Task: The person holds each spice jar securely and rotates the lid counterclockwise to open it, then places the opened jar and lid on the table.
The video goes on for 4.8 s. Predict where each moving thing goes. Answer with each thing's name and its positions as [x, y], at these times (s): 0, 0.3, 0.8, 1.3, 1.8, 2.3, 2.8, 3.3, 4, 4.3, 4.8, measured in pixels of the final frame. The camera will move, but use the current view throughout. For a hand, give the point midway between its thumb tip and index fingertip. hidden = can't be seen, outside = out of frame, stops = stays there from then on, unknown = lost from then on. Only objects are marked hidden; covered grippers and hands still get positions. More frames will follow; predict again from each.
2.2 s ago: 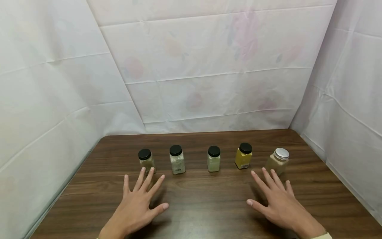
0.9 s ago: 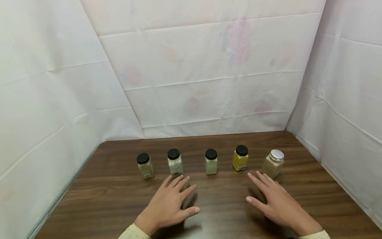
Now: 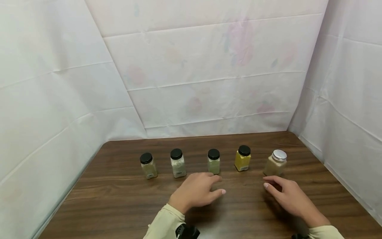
left hand: [220, 186] [228, 184] [243, 182] [252, 180] [261, 171] [267, 158] [271, 155] [272, 155] stops
right hand: [259, 181] [264, 181] [272, 178] [282, 173] [280, 167] stops

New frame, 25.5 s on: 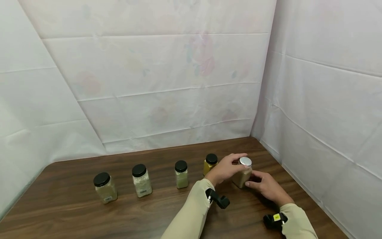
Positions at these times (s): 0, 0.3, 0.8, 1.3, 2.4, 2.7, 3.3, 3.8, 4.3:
silver jar lid: [245, 162] [245, 162] [245, 163] [245, 162] [244, 159] [238, 160] [234, 172] [230, 180] [233, 183]
left hand: [244, 161] [245, 164] [243, 162] [245, 162] [244, 159] [239, 160] [235, 175] [230, 183] [234, 186]

